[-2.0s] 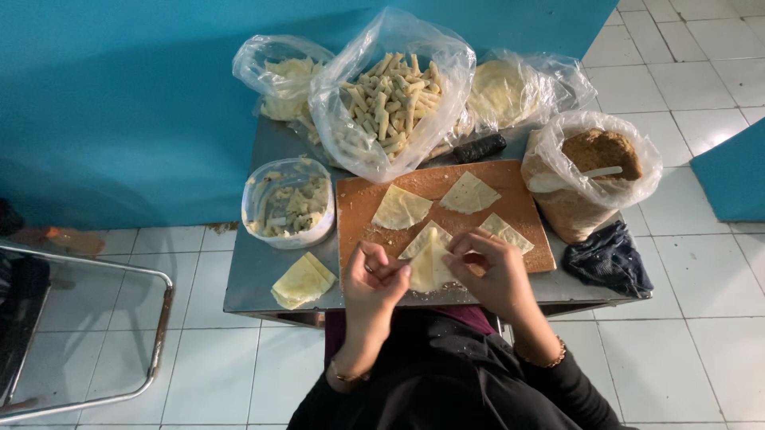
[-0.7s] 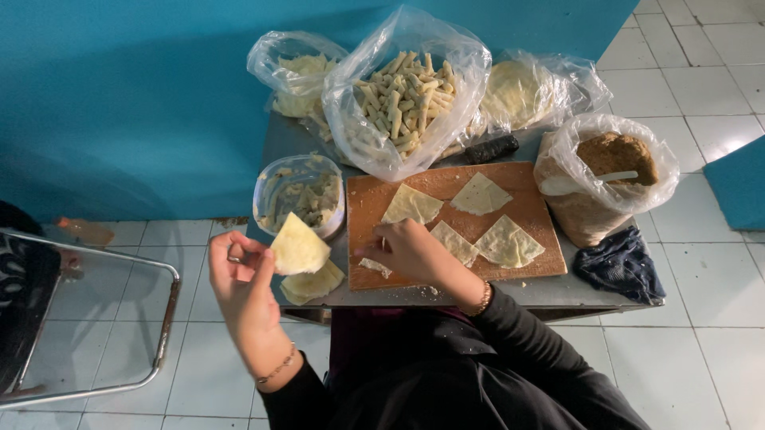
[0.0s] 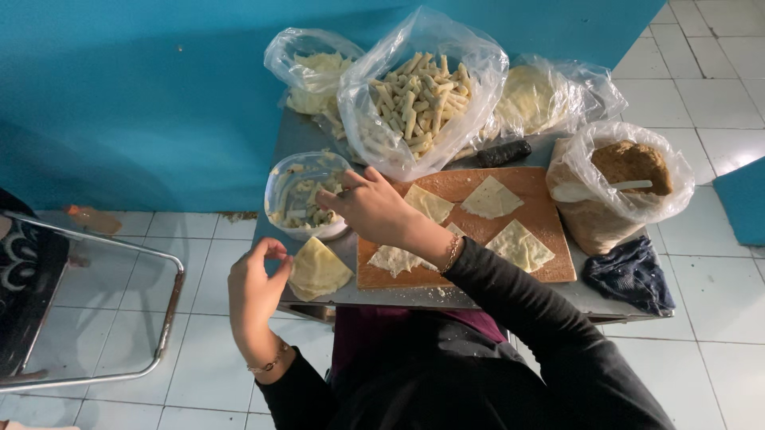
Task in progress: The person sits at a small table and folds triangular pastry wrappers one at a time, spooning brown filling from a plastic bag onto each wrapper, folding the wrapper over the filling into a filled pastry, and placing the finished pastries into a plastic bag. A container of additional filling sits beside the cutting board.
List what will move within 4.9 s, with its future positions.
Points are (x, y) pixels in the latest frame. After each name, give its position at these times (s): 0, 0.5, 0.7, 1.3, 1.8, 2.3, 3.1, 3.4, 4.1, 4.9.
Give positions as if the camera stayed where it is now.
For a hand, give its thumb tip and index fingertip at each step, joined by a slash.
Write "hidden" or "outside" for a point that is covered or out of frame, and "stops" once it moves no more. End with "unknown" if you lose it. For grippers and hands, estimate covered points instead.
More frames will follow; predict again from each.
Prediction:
left hand: (289, 256)/(279, 250) (374, 274)/(369, 264) (403, 290)/(402, 258) (404, 289)/(404, 255) (407, 289)/(403, 258) (413, 288)/(405, 257) (455, 291)/(451, 256) (461, 292)/(454, 256) (472, 300)/(455, 256) (475, 299)/(468, 265)
right hand: (348, 214)/(322, 200) (409, 231)/(382, 214) (424, 254)/(401, 229) (433, 260)/(411, 235) (430, 265)/(402, 240) (486, 257)/(470, 230) (473, 245)/(466, 240) (429, 206)/(431, 191) (428, 209)/(422, 200) (345, 219)/(314, 189)

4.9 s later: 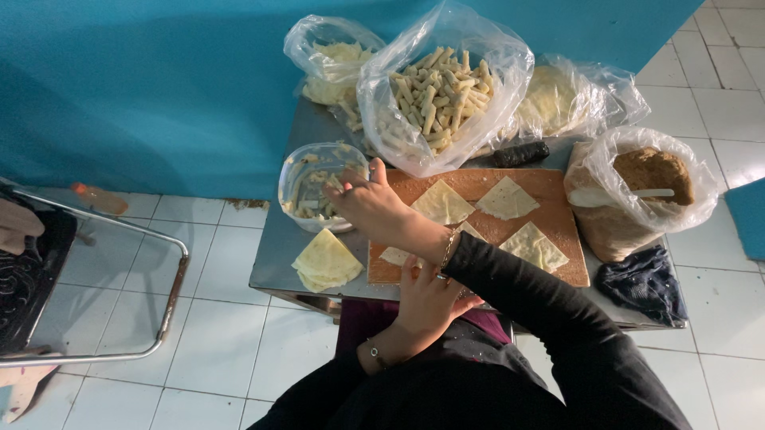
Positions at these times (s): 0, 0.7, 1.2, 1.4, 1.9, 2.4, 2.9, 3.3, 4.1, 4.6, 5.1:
left hand: (481, 299)/(476, 265) (479, 293)/(467, 249) (475, 291)/(464, 249) (476, 291)/(464, 250) (475, 292)/(465, 259) (473, 291)/(466, 267) (481, 293)/(469, 255) (531, 302)/(526, 256) (531, 298)/(524, 257) (527, 306)/(516, 263) (531, 306)/(525, 255)
right hand: (355, 212)/(325, 180) (485, 233)/(476, 200) (500, 263)/(476, 243) (495, 261)/(472, 234) (486, 261)/(468, 240) (477, 273)/(455, 251) (543, 256)/(514, 224) (560, 268)/(542, 229) (549, 258)/(527, 228) (518, 263)/(502, 242) (545, 244)/(523, 221)

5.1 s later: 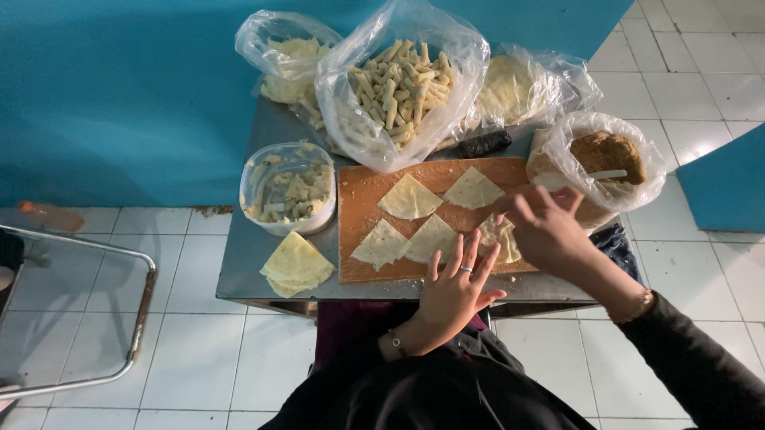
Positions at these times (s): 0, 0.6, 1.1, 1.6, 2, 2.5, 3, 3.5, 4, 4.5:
left hand: (506, 292)/(497, 243) (501, 291)/(496, 243) (500, 289)/(495, 243) (498, 287)/(489, 246) (501, 289)/(497, 244) (502, 286)/(499, 242) (498, 293)/(485, 267) (498, 299)/(493, 258) (500, 297)/(495, 247) (504, 295)/(495, 244)
right hand: (515, 230)/(493, 209) (531, 244)/(517, 227) (503, 229)/(479, 207) (499, 242)/(480, 212) (532, 227)/(508, 217) (518, 237)/(508, 232) (341, 205)/(312, 192) (318, 227)/(299, 181) (330, 212)/(304, 183) (449, 184)/(438, 150)

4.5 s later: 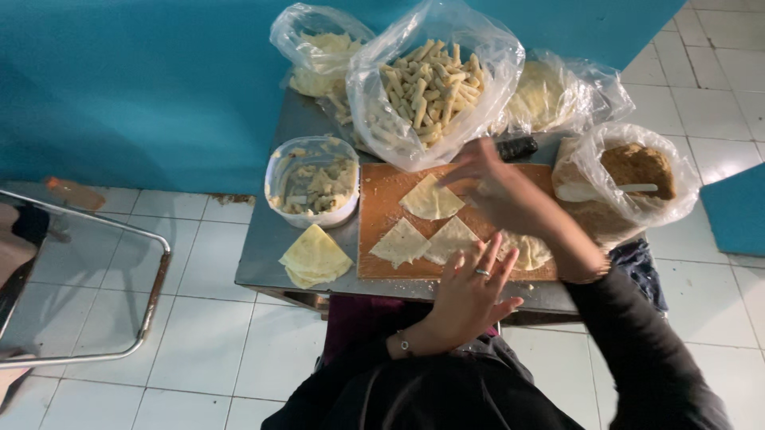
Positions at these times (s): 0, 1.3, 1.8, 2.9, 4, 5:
left hand: (516, 303)/(511, 251) (501, 236)/(494, 200) (501, 236)/(497, 204) (447, 231)/(440, 207) (446, 228)/(440, 204) (510, 287)/(508, 252)
right hand: (470, 187)/(461, 152) (517, 206)/(498, 176) (517, 199)/(508, 187) (452, 208)/(438, 178) (482, 195)/(457, 168) (558, 249)/(531, 216)

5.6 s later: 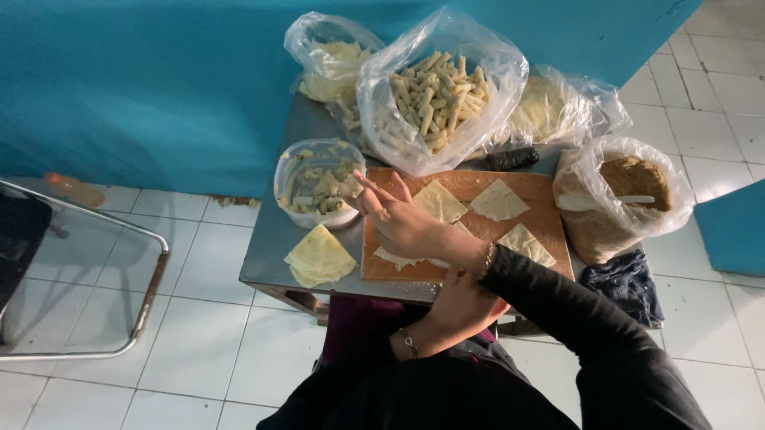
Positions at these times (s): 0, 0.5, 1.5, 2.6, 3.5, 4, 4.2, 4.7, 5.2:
white plastic spoon: (633, 199) (633, 199) (633, 199) (633, 199) (633, 199) (633, 199) (633, 199) (622, 202) (610, 179)
left hand: (505, 300)/(503, 288) (513, 301)/(511, 265) (513, 298)/(513, 255) (517, 300)/(513, 253) (502, 294)/(506, 257) (503, 296)/(503, 256) (501, 296)/(502, 255) (494, 297)/(496, 262) (494, 297)/(497, 265)
right hand: (382, 219)/(354, 196) (391, 228)/(365, 209) (377, 236)/(364, 226) (390, 217)/(394, 203) (440, 206)/(436, 213) (601, 237)/(570, 225) (668, 221)/(680, 223) (622, 212)/(641, 211) (623, 186)/(645, 190)

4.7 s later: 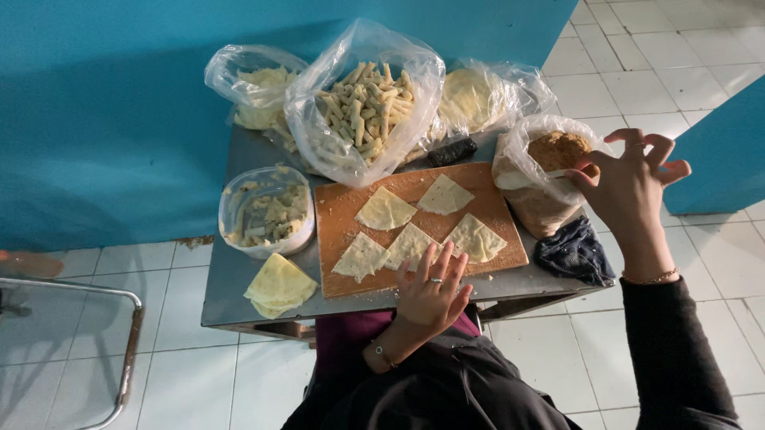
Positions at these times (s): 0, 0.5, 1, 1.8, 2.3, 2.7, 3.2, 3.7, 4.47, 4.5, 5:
white plastic spoon: (564, 173) (549, 154) (568, 153) (602, 151) (447, 240) (441, 238) (423, 235) (390, 243) (476, 226) (484, 226) (509, 236)
left hand: (468, 287)/(463, 253) (468, 287)/(463, 255) (466, 289)/(463, 259) (401, 256)/(405, 241) (399, 271)/(405, 246) (407, 273)/(411, 250) (374, 272)/(384, 247) (354, 284)/(365, 260) (399, 279)/(406, 257) (410, 278)/(416, 256) (458, 263)/(476, 241)
right hand: (570, 181)/(586, 177) (566, 157)/(586, 157) (558, 173)/(565, 173) (644, 155)/(632, 169) (481, 231)/(481, 223) (475, 231)/(474, 225) (456, 226)/(454, 219) (415, 234)/(417, 229) (513, 225)/(513, 217) (525, 226)/(525, 218) (544, 236)/(545, 226)

